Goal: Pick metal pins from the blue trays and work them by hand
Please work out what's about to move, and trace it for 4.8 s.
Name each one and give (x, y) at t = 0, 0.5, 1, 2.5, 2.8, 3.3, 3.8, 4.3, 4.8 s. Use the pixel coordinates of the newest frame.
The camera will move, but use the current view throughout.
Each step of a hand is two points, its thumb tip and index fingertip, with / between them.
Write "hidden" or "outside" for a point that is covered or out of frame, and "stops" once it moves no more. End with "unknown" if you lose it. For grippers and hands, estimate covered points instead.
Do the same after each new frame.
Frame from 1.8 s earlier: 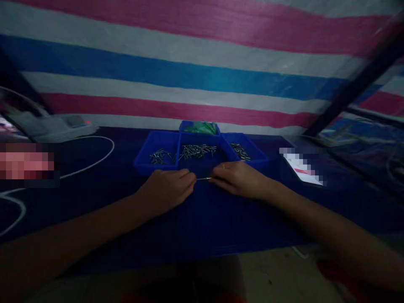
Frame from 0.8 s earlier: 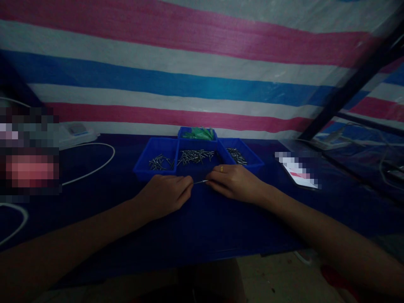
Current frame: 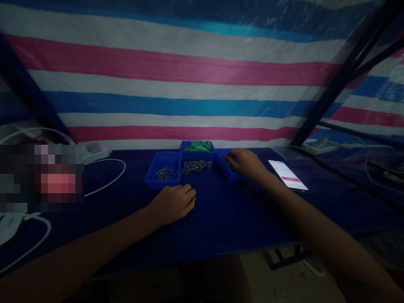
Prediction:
thin metal pin: hidden hidden hidden (197, 175) (203, 183) (203, 186) stops
left hand: (194, 198)/(191, 199) (198, 196)/(195, 196) (202, 192)/(199, 192) (204, 194)/(202, 189) (201, 193)/(196, 195) (199, 190)/(199, 191) (200, 189)/(201, 189) (200, 189)/(198, 189) (205, 186)/(205, 185)
right hand: (228, 157)/(228, 158) (201, 184)/(195, 179) (205, 176)/(204, 177) (204, 174)/(202, 176) (210, 182)/(209, 184) (209, 185)/(207, 187) (209, 186)/(207, 187) (212, 186)/(210, 186) (208, 185)/(209, 189)

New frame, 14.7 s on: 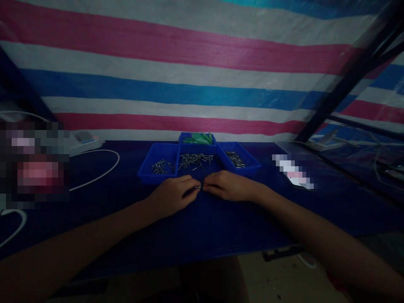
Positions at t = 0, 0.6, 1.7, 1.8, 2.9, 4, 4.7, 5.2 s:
thin metal pin: (199, 187) (201, 190) (200, 187) (200, 185) (200, 183) (199, 189) (199, 187) (231, 154)
left hand: (196, 191)/(199, 189) (196, 193)/(194, 192) (191, 189)/(188, 187) (190, 189)/(187, 188) (197, 190)/(200, 187) (191, 194)/(191, 196) (190, 190)/(189, 190) (200, 213)/(206, 207)
right hand: (204, 191)/(208, 195) (205, 194)/(203, 191) (209, 190)/(208, 192) (208, 189)/(208, 191) (201, 190)/(205, 194) (205, 193)/(209, 195) (208, 190)/(209, 190) (235, 153)/(241, 157)

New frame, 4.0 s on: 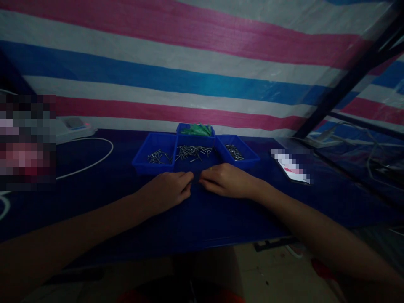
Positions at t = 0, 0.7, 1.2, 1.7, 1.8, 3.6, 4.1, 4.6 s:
thin metal pin: (196, 180) (196, 178) (230, 147) hidden hidden hidden hidden hidden
thin metal pin: (194, 160) (194, 160) (194, 160) (194, 160) (194, 160) (196, 174) (199, 172) (194, 161)
left hand: (188, 186)/(188, 187) (187, 181)/(186, 181) (196, 204)/(203, 198) (193, 206)/(199, 201) (192, 200)/(194, 198) unknown
right hand: (202, 184)/(206, 187) (205, 182)/(206, 182) (235, 146)/(241, 150) (227, 157)/(224, 153) (226, 159)/(224, 153) (207, 174)/(200, 174) (208, 175)/(202, 175) (207, 167)/(199, 164)

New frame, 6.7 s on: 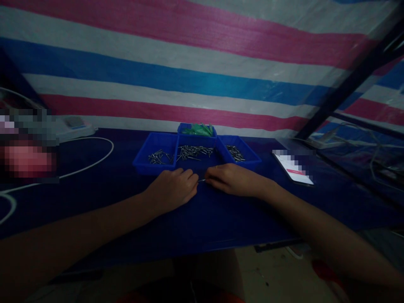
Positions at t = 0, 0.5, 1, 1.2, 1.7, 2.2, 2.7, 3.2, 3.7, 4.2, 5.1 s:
thin metal pin: (202, 180) (205, 180) (202, 181) (199, 181) (202, 186) (205, 168) (204, 176) (206, 179) (201, 180) (204, 175) (202, 180)
left hand: (196, 184)/(191, 185) (194, 182)/(193, 186) (198, 185)/(195, 187) (200, 185)/(199, 187) (199, 190)/(193, 191) (200, 173)/(198, 176) (204, 180)/(206, 177) (200, 182)/(198, 182) (195, 184)/(190, 186) (201, 181)/(200, 179) (199, 184)/(193, 184)
right hand: (208, 182)/(209, 185) (209, 183)/(210, 183) (207, 186)/(204, 183) (207, 190)/(198, 183) (207, 195)/(206, 191) (214, 171)/(212, 169) (206, 179)/(209, 180) (209, 183)/(210, 181) (209, 179)/(210, 181) (207, 180)/(211, 185) (207, 184)/(209, 185)

